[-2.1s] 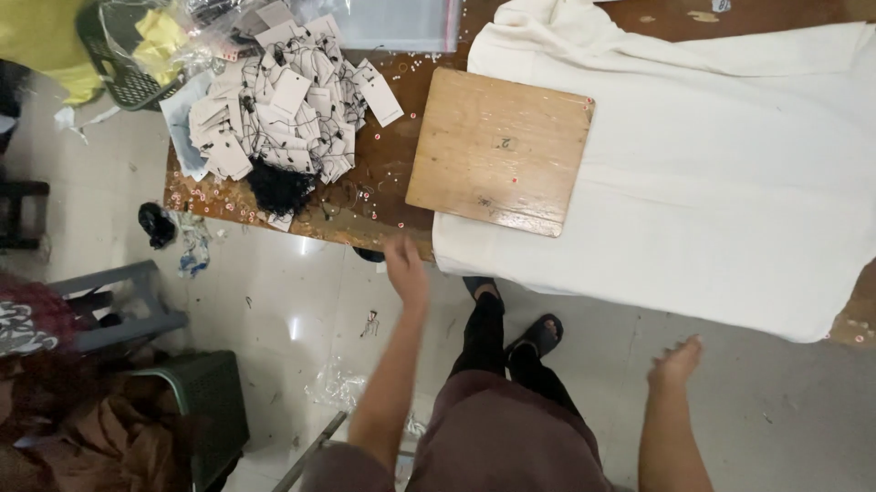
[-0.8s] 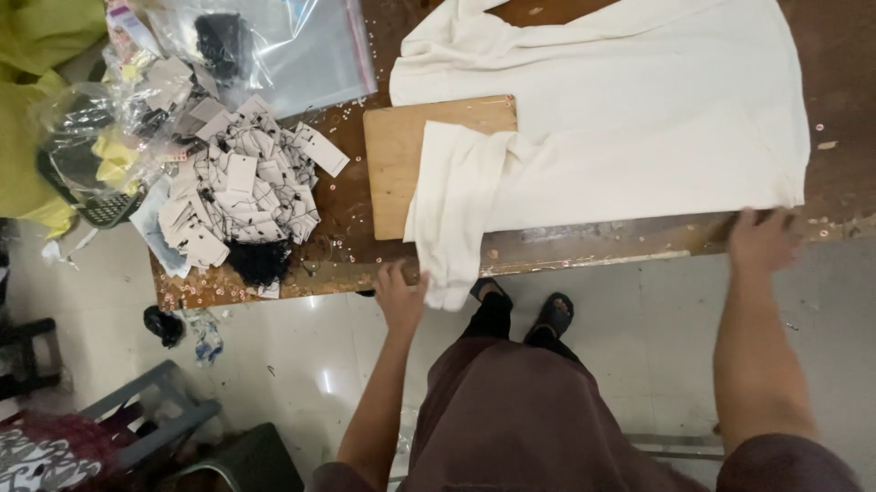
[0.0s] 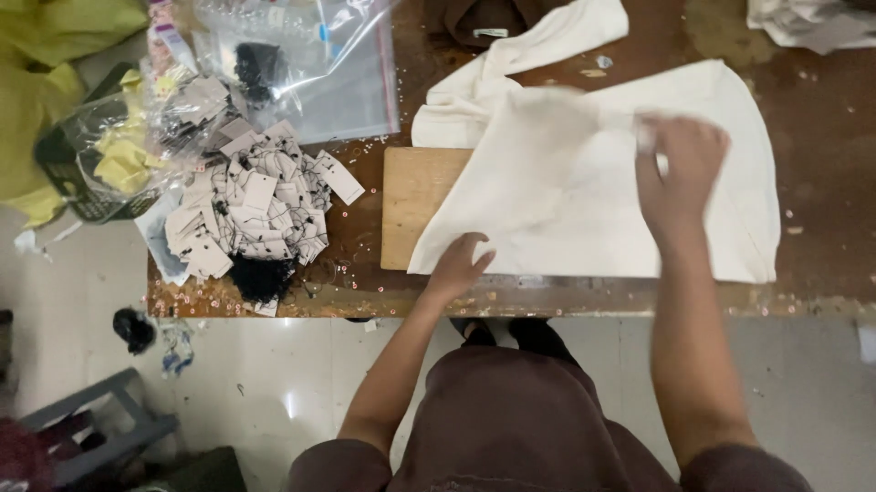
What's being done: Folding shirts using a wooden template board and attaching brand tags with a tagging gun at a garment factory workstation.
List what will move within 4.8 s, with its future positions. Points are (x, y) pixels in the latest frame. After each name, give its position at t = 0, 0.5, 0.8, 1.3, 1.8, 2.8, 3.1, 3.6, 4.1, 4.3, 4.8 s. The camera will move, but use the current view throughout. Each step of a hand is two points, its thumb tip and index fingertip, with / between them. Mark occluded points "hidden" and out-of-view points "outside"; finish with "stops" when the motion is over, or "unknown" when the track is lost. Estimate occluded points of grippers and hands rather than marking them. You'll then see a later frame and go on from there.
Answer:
white long-sleeved shirt: (595, 184) (595, 183) (591, 187) (589, 205) (587, 217) (585, 214) (586, 218) (564, 221) (562, 219) (546, 222) (535, 217)
left hand: (493, 251)/(487, 241) (440, 177)/(442, 183) (464, 77)/(429, 77) (451, 199)/(450, 185) (458, 218)/(456, 212) (438, 242)/(425, 223) (467, 247)/(460, 225) (561, 244)/(544, 225) (758, 288)/(753, 253) (753, 274)/(753, 248) (650, 265)/(644, 264)
right hand: (653, 139)/(638, 126) (722, 176)/(724, 156) (691, 86)/(679, 51) (719, 205)/(717, 198) (504, 141)/(513, 135) (518, 212)/(531, 186) (543, 215)/(537, 210) (728, 191)/(743, 170) (764, 188)/(779, 150) (733, 182)/(727, 172) (742, 219)/(722, 206)

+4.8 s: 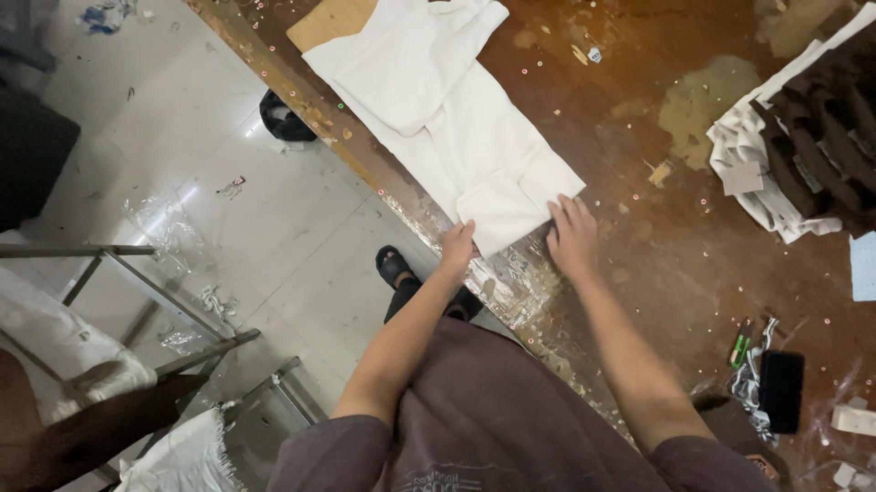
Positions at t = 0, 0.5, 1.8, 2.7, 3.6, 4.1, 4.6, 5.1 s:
white long-sleeved shirt: (445, 130) (432, 113) (388, 23) (404, 61) (354, 2) (346, 2) stops
wooden folding board: (370, 41) (370, 41) (417, 70) (481, 151) (569, 125) stops
left hand: (474, 218)/(475, 223) (481, 222)/(475, 210) (296, 52)/(288, 54) (363, 126)/(355, 125) outside/(273, 10) outside outside outside
right hand: (554, 228)/(549, 204) (516, 164)/(512, 167) outside (487, 180)/(487, 185) outside outside outside outside

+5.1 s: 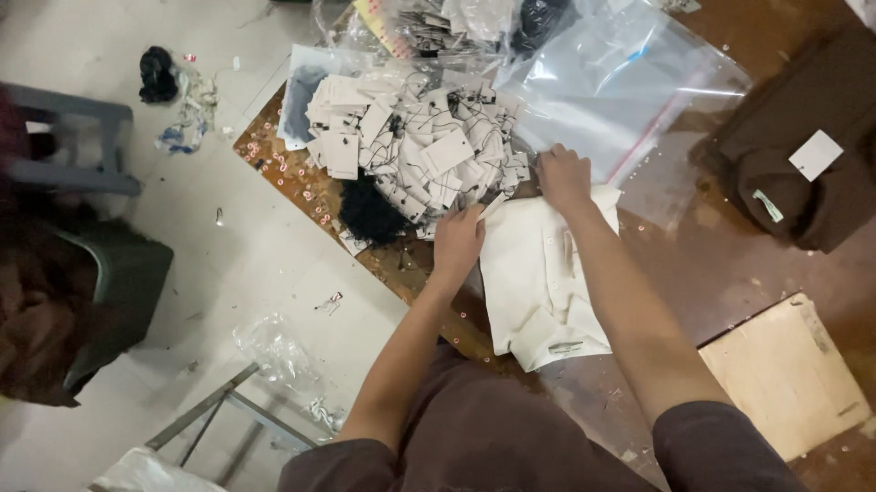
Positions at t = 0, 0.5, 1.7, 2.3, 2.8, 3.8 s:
white long-sleeved shirt: (547, 280) (547, 280) (558, 275) (555, 287) (557, 294) (558, 295)
paper hang tag with string: (491, 206) (461, 230) (713, 420) (631, 382) (617, 390) hidden
left hand: (481, 221)/(483, 209) (462, 243)/(453, 229) (582, 386)/(587, 377) (590, 385)/(589, 377) (593, 391)/(590, 385) (596, 385)/(602, 362)
right hand: (539, 169)/(542, 169) (571, 166)/(577, 156) (766, 468)/(773, 469) (595, 381)/(590, 378) (592, 402)/(586, 383) (603, 414)/(611, 401)

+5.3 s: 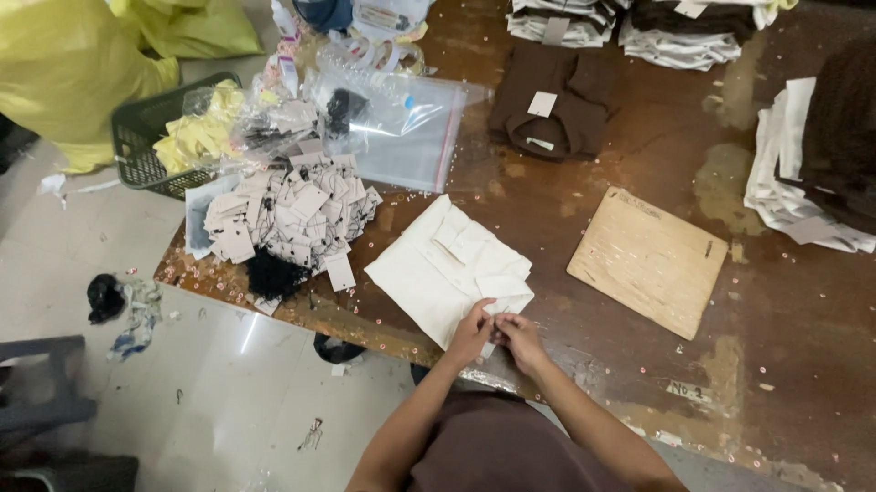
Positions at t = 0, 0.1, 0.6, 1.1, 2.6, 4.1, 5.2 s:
white long-sleeved shirt: (449, 273) (449, 270) (448, 268) (448, 265) (597, 279) outside hidden
paper hang tag with string: (486, 350) (487, 348) (483, 342) hidden hidden outside hidden
left hand: (492, 319)/(494, 301) (491, 318)/(494, 300) (495, 306)/(497, 303) (484, 299)/(475, 278) (576, 292)/(557, 268) outside (526, 447)/(502, 436)
right hand: (496, 321)/(493, 318) (497, 320)/(493, 320) (497, 312)/(493, 310) (509, 338)/(520, 314) (643, 277)/(647, 266) outside (575, 434)/(552, 418)

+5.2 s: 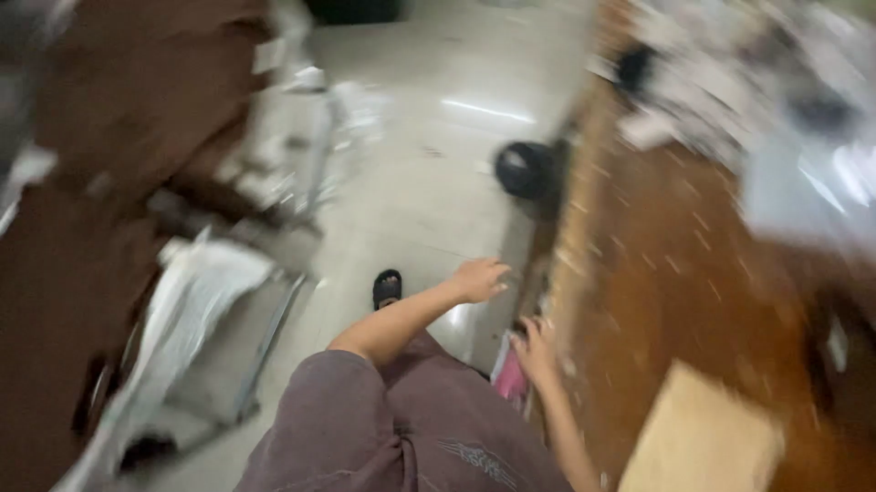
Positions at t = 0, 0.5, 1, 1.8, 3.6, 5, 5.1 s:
brown button-up shirt: hidden (143, 53) outside outside outside (721, 374) (721, 374)
left hand: (507, 286)/(510, 268) (263, 186)/(255, 170) (252, 94)/(240, 62) (213, 18)/(211, 11) (595, 426)/(589, 422) (751, 324)/(770, 317) (740, 377)/(757, 380)
right hand: (512, 336)/(521, 318) (343, 192)/(344, 177) (302, 7)/(314, 4) outside outside (728, 468)/(747, 479) outside

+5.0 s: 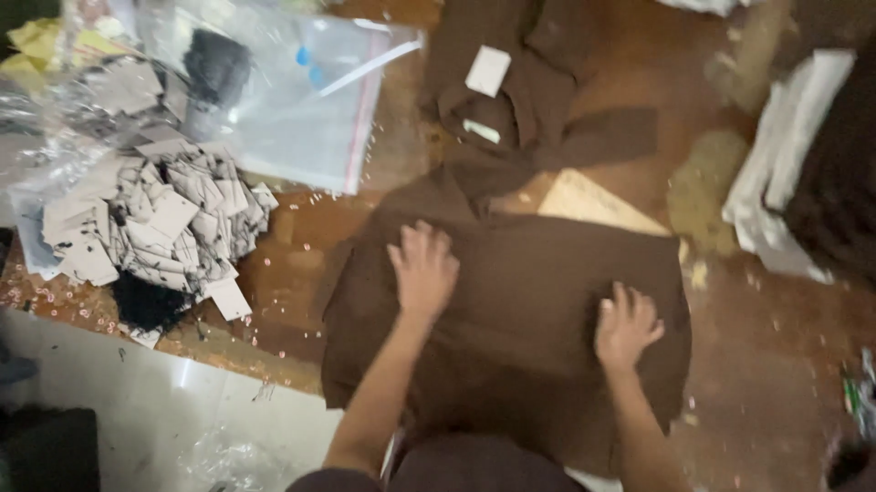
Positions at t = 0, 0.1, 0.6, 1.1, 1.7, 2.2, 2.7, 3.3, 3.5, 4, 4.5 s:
wooden folding board: (595, 212) (595, 212) (632, 193) (678, 203) (437, 301) (401, 289) (392, 288) stops
brown button-up shirt: (513, 314) (513, 315) (513, 315) (508, 344) (524, 318) (524, 318) (525, 325) (533, 341) (546, 318) stops
left hand: (458, 262)/(450, 237) (517, 296)/(519, 271) (533, 313)/(533, 284) (421, 362)/(414, 349) (318, 379)/(313, 363) (288, 338)/(290, 327) (350, 407)/(338, 378) (345, 434)/(324, 388) (364, 349)/(343, 310) (356, 401)/(345, 385) (360, 339)/(369, 320)
right hand: (607, 301)/(618, 282) (637, 237)/(646, 224) (672, 201)/(698, 194) (808, 302)/(800, 288) (426, 287)/(424, 278) (448, 405)/(460, 383) (570, 469)/(553, 452) outside/(607, 478) (624, 467)/(619, 434) (580, 423)/(602, 422) (487, 340)/(487, 326)

